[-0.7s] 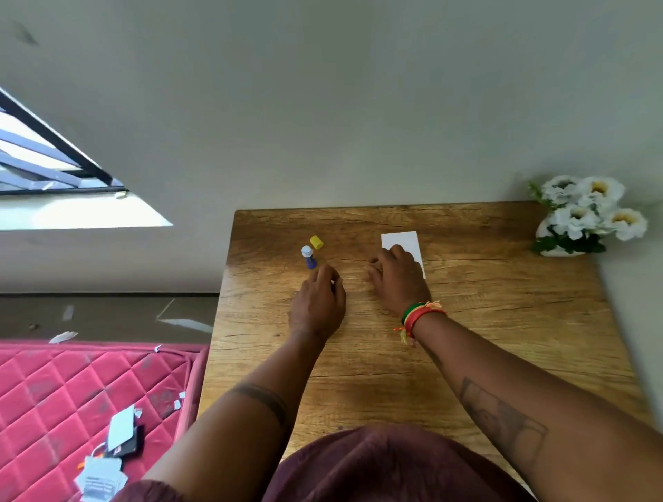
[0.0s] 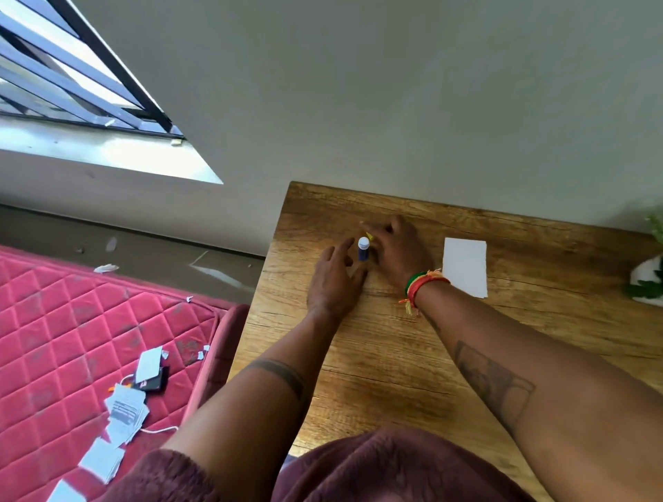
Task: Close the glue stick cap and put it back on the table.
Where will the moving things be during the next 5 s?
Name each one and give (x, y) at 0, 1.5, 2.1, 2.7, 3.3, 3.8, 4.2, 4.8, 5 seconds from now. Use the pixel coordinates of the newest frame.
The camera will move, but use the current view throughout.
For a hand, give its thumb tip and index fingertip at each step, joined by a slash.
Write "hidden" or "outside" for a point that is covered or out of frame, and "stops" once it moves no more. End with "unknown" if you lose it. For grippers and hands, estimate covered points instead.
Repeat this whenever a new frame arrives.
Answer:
blue glue stick: (364, 249) (439, 257) (465, 260) (453, 264) (446, 257) (392, 251) (387, 254) (409, 255) (415, 261)
yellow glue stick cap: (370, 237) (370, 237) (370, 237) (370, 237) (370, 237) (370, 237) (404, 257) (438, 239) (440, 243)
left hand: (365, 265)/(354, 239) (442, 259)/(441, 251) (466, 263)/(457, 248) (454, 263)/(444, 248) (445, 260)/(437, 246) (398, 252)/(393, 244) (391, 256)/(388, 248) (411, 257)/(406, 247) (419, 261)/(415, 252)
right hand: (374, 252)/(366, 224) (430, 283)/(424, 274) (451, 282)/(448, 276) (440, 288)/(440, 274) (429, 281)/(438, 280) (421, 270)/(413, 253) (401, 259)/(397, 243) (427, 242)/(430, 227) (430, 245)/(434, 229)

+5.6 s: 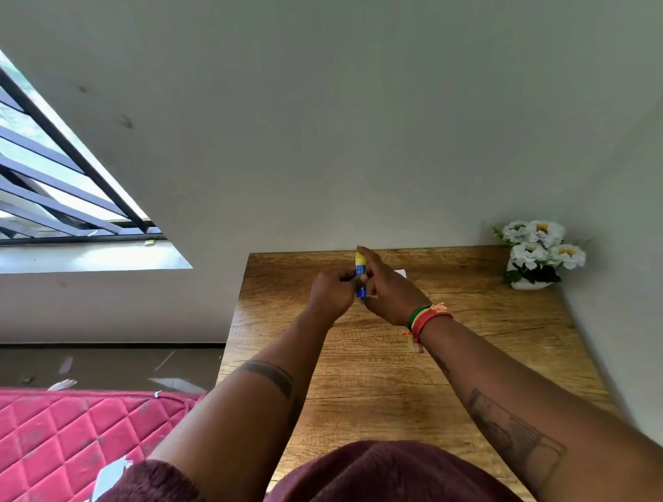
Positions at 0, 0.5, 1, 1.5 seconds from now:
blue glue stick: (360, 279) (378, 275) (462, 287) (465, 299)
yellow glue stick cap: (359, 258) (381, 257) (464, 276) (470, 289)
left hand: (363, 274)/(364, 275) (382, 274)/(379, 268) (437, 286)/(437, 279) (427, 292)/(429, 285)
right hand: (362, 300)/(360, 245) (376, 289)/(386, 243) (460, 289)/(466, 284) (458, 302)/(478, 288)

